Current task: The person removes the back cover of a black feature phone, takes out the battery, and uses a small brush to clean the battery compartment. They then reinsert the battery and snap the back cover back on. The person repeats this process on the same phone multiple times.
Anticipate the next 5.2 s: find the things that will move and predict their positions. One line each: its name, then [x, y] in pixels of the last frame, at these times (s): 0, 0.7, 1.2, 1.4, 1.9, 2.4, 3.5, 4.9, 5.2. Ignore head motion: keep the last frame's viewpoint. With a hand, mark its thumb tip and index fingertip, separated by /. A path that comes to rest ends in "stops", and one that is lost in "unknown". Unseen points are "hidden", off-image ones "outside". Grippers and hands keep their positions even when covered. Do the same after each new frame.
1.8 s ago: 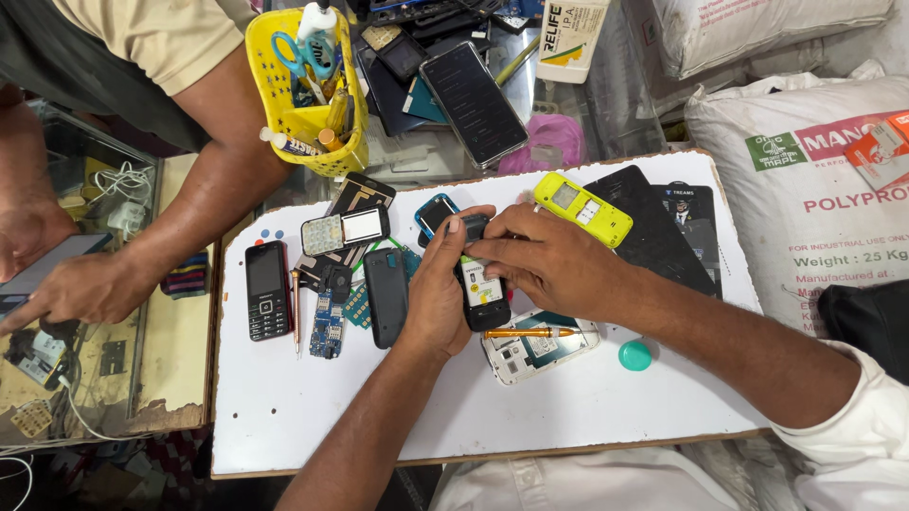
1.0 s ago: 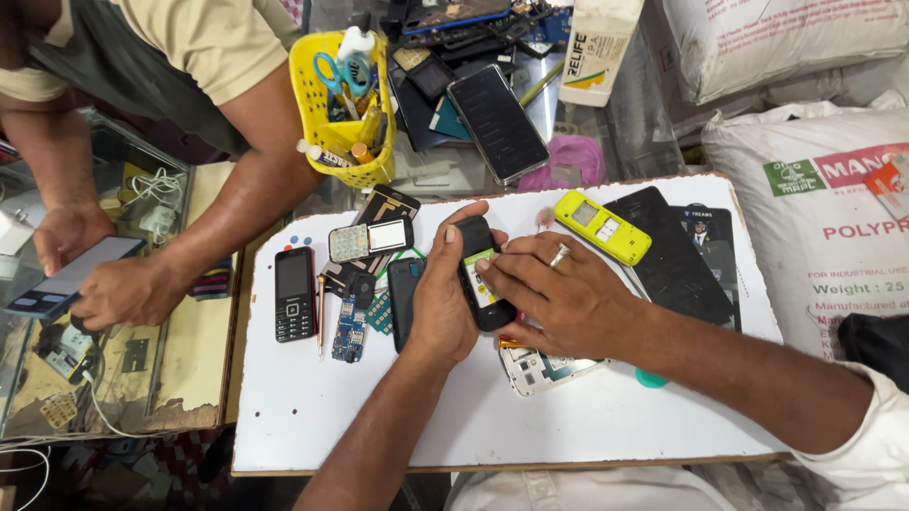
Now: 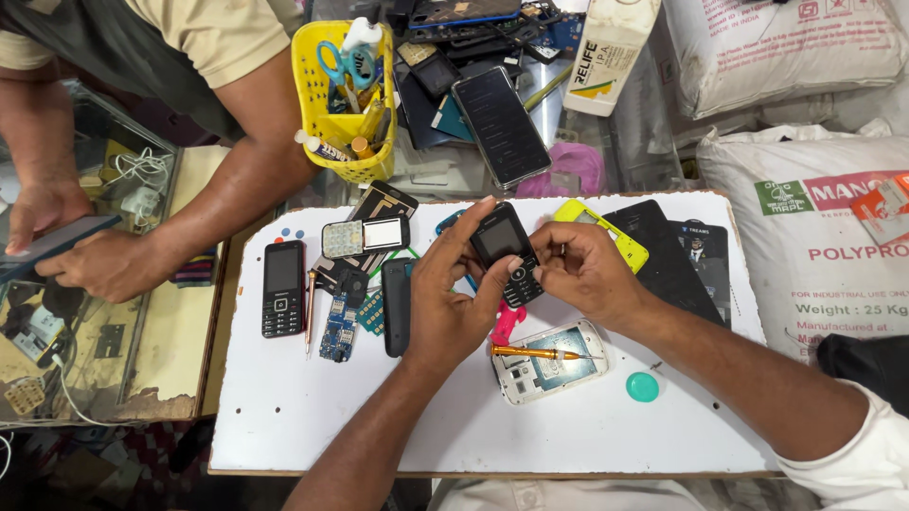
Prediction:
left hand: [516, 263]/[489, 198] [551, 315]/[489, 194] [541, 308]/[495, 191] stops
right hand: [535, 275]/[526, 267] [544, 270]/[545, 265] [541, 273]/[547, 269] [539, 273]/[546, 269] [538, 273]/[547, 268] [539, 274]/[551, 268] [538, 276]/[549, 270] stops

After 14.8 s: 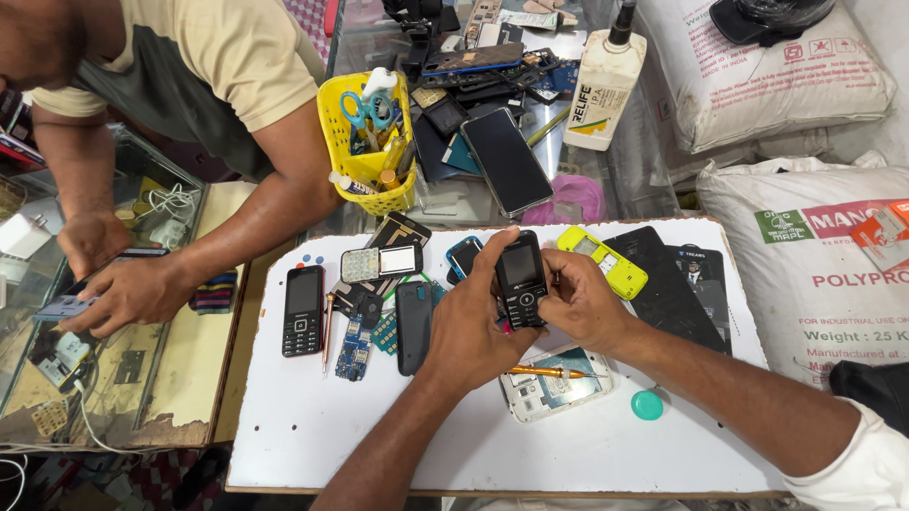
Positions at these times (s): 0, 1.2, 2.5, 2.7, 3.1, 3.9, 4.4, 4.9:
right hand: [539, 304]/[528, 291] [537, 304]/[536, 298] [535, 306]/[532, 300] [535, 305]/[536, 300] [539, 306]/[546, 300] [534, 305]/[527, 295] [539, 307]/[523, 291] [537, 305]/[529, 297]

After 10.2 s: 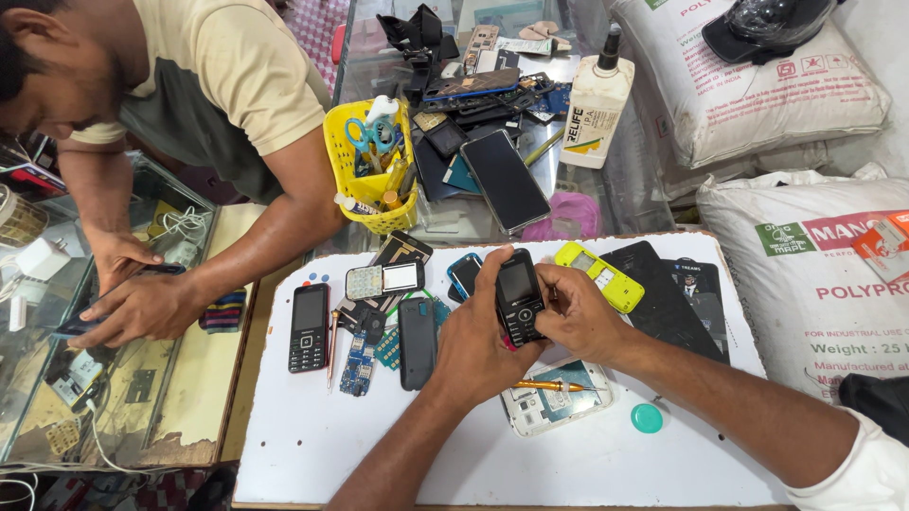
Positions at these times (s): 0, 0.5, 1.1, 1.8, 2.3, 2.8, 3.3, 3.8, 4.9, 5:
black feature phone: [520, 298] [520, 297] [519, 297] [518, 297] [508, 288] [488, 287] [498, 300] [492, 291] stops
green and white phone battery: hidden hidden hidden hidden hidden [491, 291] [501, 308] hidden [537, 337] [535, 337]
left hand: [545, 342]/[501, 246] [544, 344]/[500, 246] [542, 343]/[499, 247] [542, 344]/[497, 245] [536, 339]/[471, 230] [467, 301]/[474, 237] [444, 288]/[507, 261] [462, 279]/[501, 261] stops
right hand: [538, 317]/[525, 306] [537, 319]/[528, 308] [535, 318]/[524, 307] [537, 318]/[519, 305] [526, 311]/[534, 307] [503, 358]/[503, 303] [507, 361]/[511, 283] [510, 345]/[526, 302] [514, 343]/[521, 317] [512, 342]/[514, 310]

